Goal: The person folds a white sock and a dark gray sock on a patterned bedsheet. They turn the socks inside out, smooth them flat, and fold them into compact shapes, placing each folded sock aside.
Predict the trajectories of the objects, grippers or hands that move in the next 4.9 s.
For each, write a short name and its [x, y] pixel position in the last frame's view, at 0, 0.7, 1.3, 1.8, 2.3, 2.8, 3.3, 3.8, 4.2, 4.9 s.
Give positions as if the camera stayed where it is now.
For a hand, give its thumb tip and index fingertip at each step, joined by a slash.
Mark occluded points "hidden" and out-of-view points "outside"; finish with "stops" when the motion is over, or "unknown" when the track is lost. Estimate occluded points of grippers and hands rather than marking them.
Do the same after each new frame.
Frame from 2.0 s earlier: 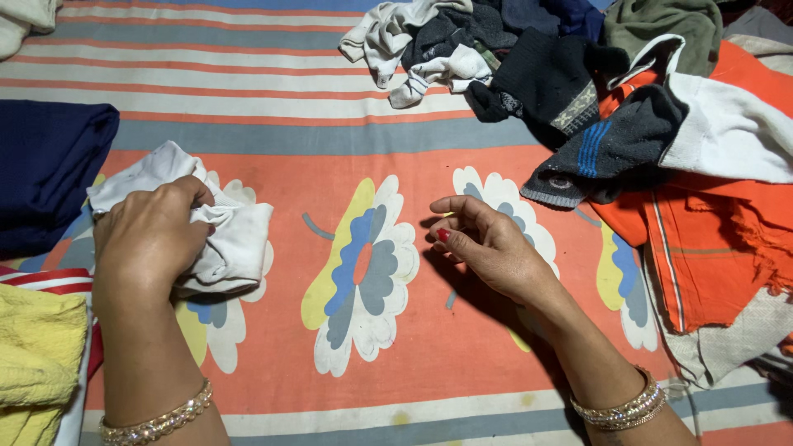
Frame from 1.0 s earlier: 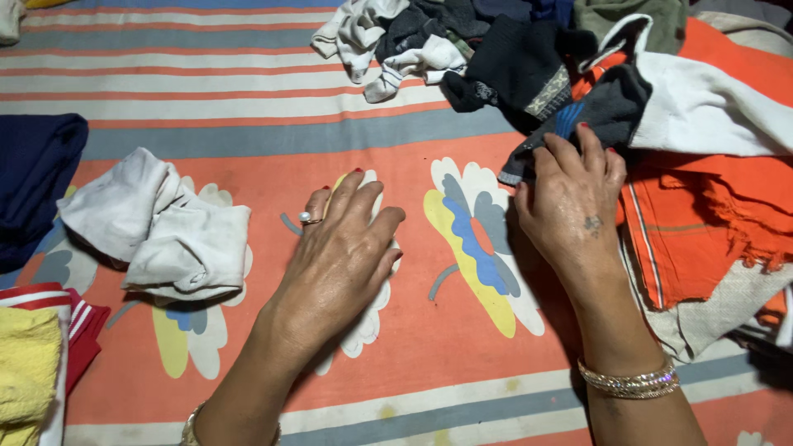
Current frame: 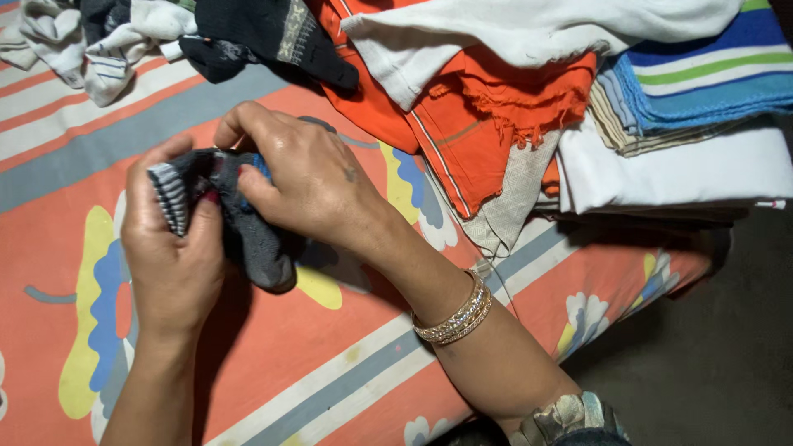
dark gray sock with blue stripes and lettering: [242, 211] [170, 222] [122, 248] [145, 245] [87, 262] [59, 246] [90, 240] [74, 251] [76, 253] [117, 223]
left hand: [203, 197]/[186, 144] [170, 191]/[147, 161] [61, 184]/[52, 176] [122, 198]/[108, 188] [0, 192]/outside outside outside outside outside outside
right hand: [245, 164]/[232, 133] [182, 157]/[161, 147] [194, 175]/[176, 182] [189, 183]/[177, 184] [185, 205]/[184, 189] [287, 224]/[294, 210] [287, 177]/[297, 159] [274, 204]/[285, 165] [262, 209]/[284, 172] [296, 139]/[296, 116]

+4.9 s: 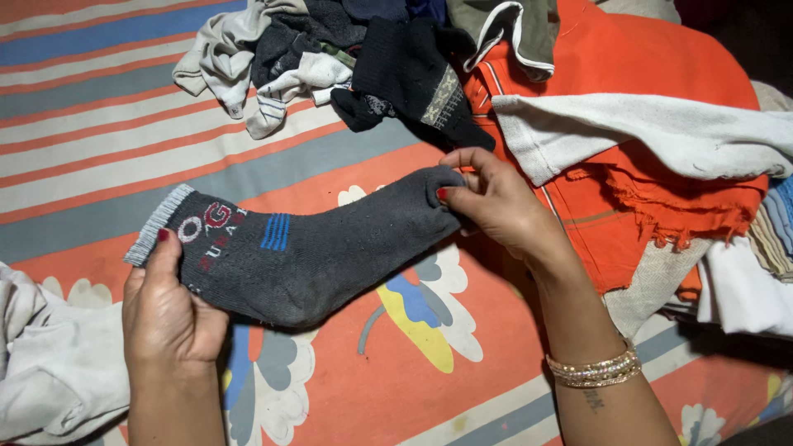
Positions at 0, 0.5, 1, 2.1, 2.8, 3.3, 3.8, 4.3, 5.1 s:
dark gray sock with blue stripes and lettering: [304, 254] [321, 243] [325, 239] [332, 239] stops
left hand: [169, 229]/[182, 215] [226, 229]/[202, 189] [400, 274]/[377, 220] [371, 268]/[355, 219] [337, 256]/[313, 213] [339, 248]/[308, 201] [376, 256]/[353, 210] [373, 262]/[346, 215] [337, 247]/[301, 199]
right hand: [442, 189]/[441, 166] [446, 199]/[442, 175] [454, 176]/[443, 152] [361, 266]/[377, 197] [398, 229]/[429, 164] [398, 232]/[429, 166] [399, 232]/[429, 166] [395, 220]/[419, 159] [383, 245]/[401, 182]

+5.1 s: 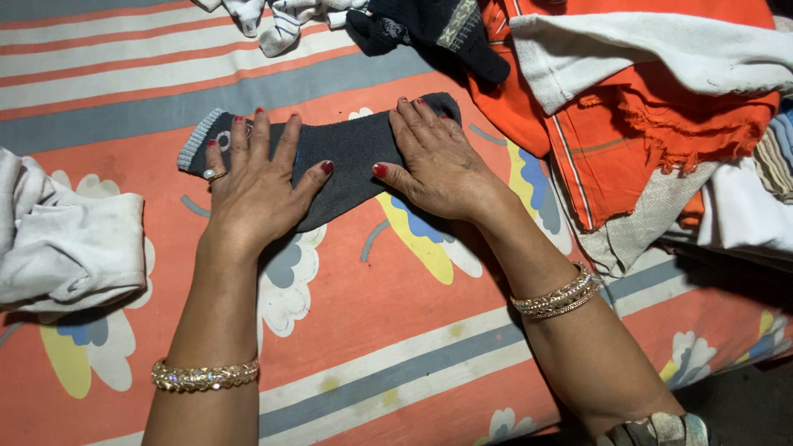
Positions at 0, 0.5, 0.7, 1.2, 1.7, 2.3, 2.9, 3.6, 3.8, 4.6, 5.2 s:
dark gray sock with blue stripes and lettering: [325, 152] [325, 152] [325, 152] [325, 152] [325, 152] [325, 152] [325, 152] [325, 152] [325, 152] [325, 152] [317, 170]
left hand: [331, 168]/[298, 122] [338, 159]/[298, 103] [365, 183]/[347, 127] [370, 198]/[350, 143] [328, 180]/[286, 126] [361, 211]/[343, 148] [353, 190]/[329, 142] [356, 206]/[348, 140] [364, 204]/[349, 141] [237, 154]/[200, 110] [205, 141]/[183, 104]
right hand: [377, 168]/[398, 113] [361, 165]/[382, 102] [342, 197]/[362, 132] [361, 187]/[384, 130] [401, 148]/[434, 95] [337, 203]/[358, 144] [377, 171]/[401, 121] [340, 196]/[357, 132] [347, 193]/[362, 134] [396, 148]/[423, 89] [414, 126]/[424, 73]

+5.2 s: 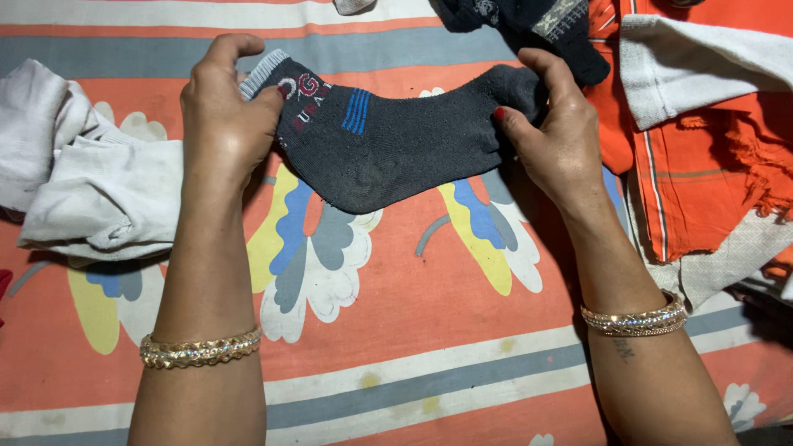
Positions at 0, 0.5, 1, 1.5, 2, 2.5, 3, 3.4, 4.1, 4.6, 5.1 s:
dark gray sock with blue stripes and lettering: [390, 146] [378, 136] [378, 136] [378, 136] [375, 135] [375, 131] [372, 165] [360, 158] [383, 170] [364, 160] [379, 157]
left hand: [273, 94]/[255, 50] [263, 82]/[239, 35] [411, 214]/[393, 122] [324, 209]/[352, 128] [308, 196]/[347, 132] [319, 171]/[341, 140] [327, 247]/[313, 187] [439, 182]/[437, 110] [341, 113]/[303, 66] [253, 117]/[236, 91] [406, 176]/[393, 116]
right hand: [500, 114]/[526, 57] [513, 83]/[534, 43] [423, 178]/[437, 112] [434, 175]/[408, 142] [416, 180]/[397, 162] [404, 185]/[397, 168] [419, 197]/[422, 194] [453, 128]/[441, 132] [485, 104]/[499, 62] [496, 110]/[498, 61] [466, 127]/[474, 84]

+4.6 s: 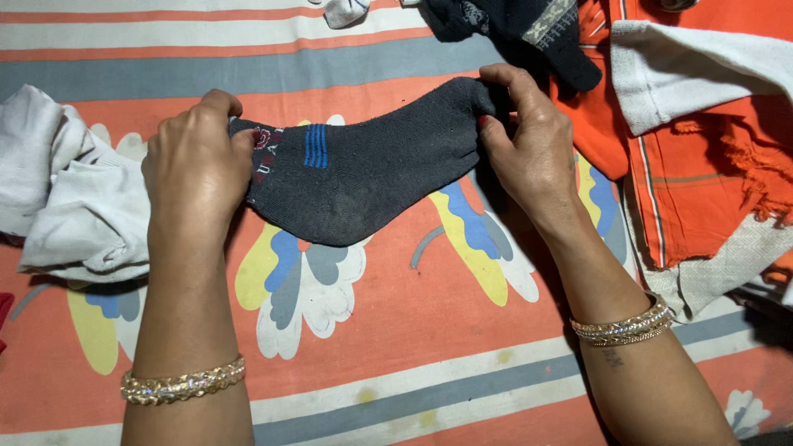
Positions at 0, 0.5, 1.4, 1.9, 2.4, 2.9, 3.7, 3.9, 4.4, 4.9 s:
dark gray sock with blue stripes and lettering: [356, 173] [368, 172] [368, 172] [368, 172] [368, 172] [364, 168] [367, 182] [370, 223] [370, 246] [373, 237]
left hand: [246, 134]/[230, 109] [398, 188]/[385, 128] [330, 123]/[314, 147] [358, 190]/[319, 182] [354, 258]/[361, 180] [344, 244]/[355, 207] [296, 227]/[320, 179] [303, 287]/[309, 225] [292, 219]/[276, 178] [350, 233]/[315, 170]
right hand: [487, 119]/[486, 71] [457, 137]/[463, 95] [457, 121]/[452, 110] [401, 194]/[406, 190] [409, 228]/[390, 183] [420, 210]/[394, 186] [436, 211]/[415, 198] [454, 234]/[424, 220] [468, 169]/[470, 125] [487, 160]/[480, 138]

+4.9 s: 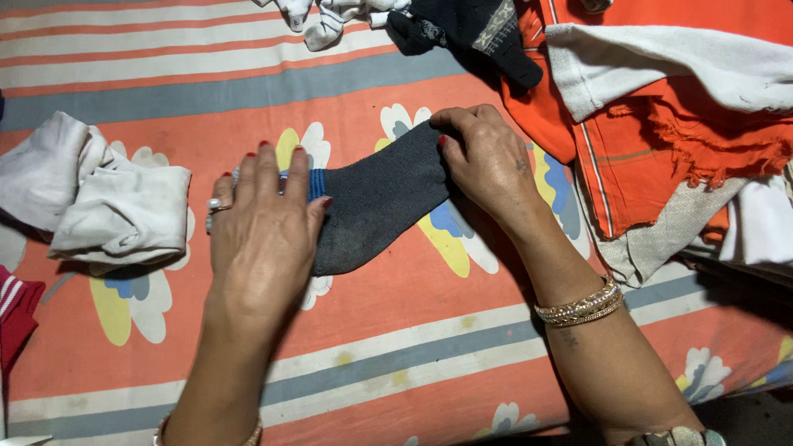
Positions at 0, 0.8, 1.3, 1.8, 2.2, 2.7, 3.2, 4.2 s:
dark gray sock with white logo: hidden hidden hidden [458, 4] [391, 31] [383, 23] [322, 127] [313, 185]
left hand: [327, 203]/[296, 151] [437, 221]/[429, 167] [442, 223]/[433, 165] [442, 223]/[434, 164] [441, 228]/[432, 169] [421, 174]/[392, 119] [308, 145]/[285, 73] [287, 157]/[265, 108]
right hand: [447, 139]/[441, 120] [443, 106]/[440, 86] outside outside [541, 7]/outside [445, 44]/[434, 9] [383, 148]/[376, 157] [429, 81]/[407, 82]

